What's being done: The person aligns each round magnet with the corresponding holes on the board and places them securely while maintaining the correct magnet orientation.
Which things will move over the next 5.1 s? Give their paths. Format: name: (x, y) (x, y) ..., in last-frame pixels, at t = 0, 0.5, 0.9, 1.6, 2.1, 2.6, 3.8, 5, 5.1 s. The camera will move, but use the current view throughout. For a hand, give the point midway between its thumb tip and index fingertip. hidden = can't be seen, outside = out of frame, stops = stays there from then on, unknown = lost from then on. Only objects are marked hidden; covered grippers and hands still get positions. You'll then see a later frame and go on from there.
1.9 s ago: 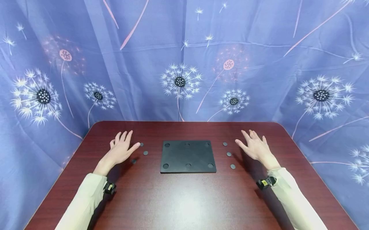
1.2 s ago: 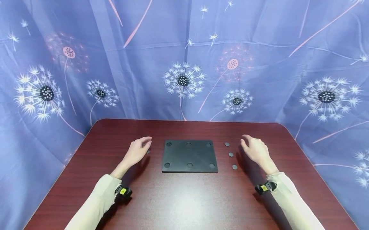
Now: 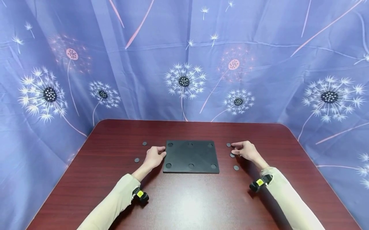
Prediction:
small round gray magnet: (228, 145) (228, 145) (228, 145) (227, 145) (226, 142) (220, 140) (201, 140) (185, 142) (183, 142)
right hand: (234, 148) (232, 147) (230, 145) (230, 145) (229, 142) (222, 140) (203, 140) (186, 142) (184, 142)

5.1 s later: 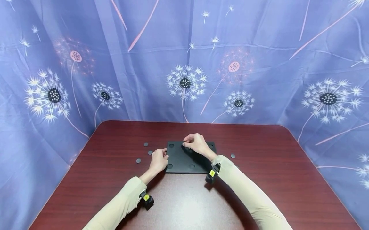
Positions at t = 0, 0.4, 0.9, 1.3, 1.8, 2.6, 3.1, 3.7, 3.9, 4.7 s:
small round gray magnet: (184, 143) (179, 144) (174, 145) stops
right hand: (185, 143) (180, 144) (175, 145) (174, 146) (173, 145) (181, 140) (196, 138) (213, 140) (217, 142) (230, 151)

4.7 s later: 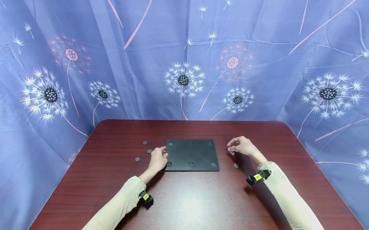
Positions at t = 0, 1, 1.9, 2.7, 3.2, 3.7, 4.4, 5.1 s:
small round gray magnet: (232, 153) (232, 153) (231, 151) (225, 147) (216, 144) (209, 142) (199, 143) (191, 143)
right hand: (229, 148) (234, 154) (233, 152) (226, 146) (218, 144) (211, 142) (201, 143) (193, 143)

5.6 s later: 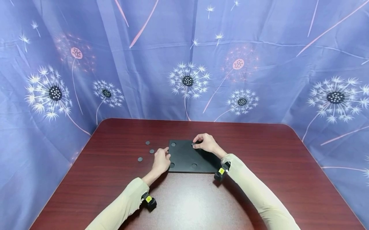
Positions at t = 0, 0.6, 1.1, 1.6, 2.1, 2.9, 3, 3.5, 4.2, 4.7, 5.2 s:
right hand: (195, 145) (196, 145) (201, 142) (207, 142) (212, 145) (223, 150) (224, 151) (229, 153) (235, 158) (237, 163) (238, 166)

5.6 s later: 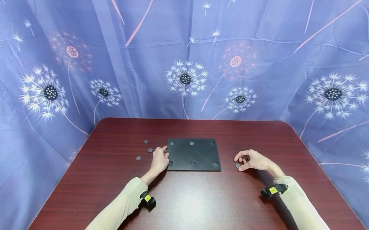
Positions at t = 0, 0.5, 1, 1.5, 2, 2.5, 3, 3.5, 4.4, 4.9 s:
small round gray magnet: (238, 165) (238, 166) (238, 164) (234, 155) (225, 149) (217, 145) (212, 143) stops
right hand: (239, 166) (240, 166) (239, 166) (235, 157) (226, 150) (218, 145) (213, 143) (213, 143) (219, 146) (219, 148)

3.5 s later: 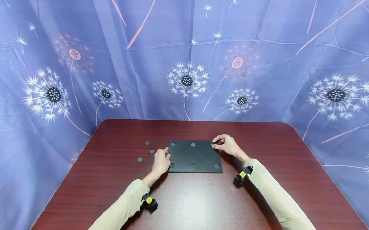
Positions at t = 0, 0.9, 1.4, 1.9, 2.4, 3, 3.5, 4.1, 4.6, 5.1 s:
left hand: (171, 151) (170, 151) (171, 151) (171, 151) (163, 147) (147, 150) (143, 156) stops
right hand: (214, 145) (221, 147) (220, 150) stops

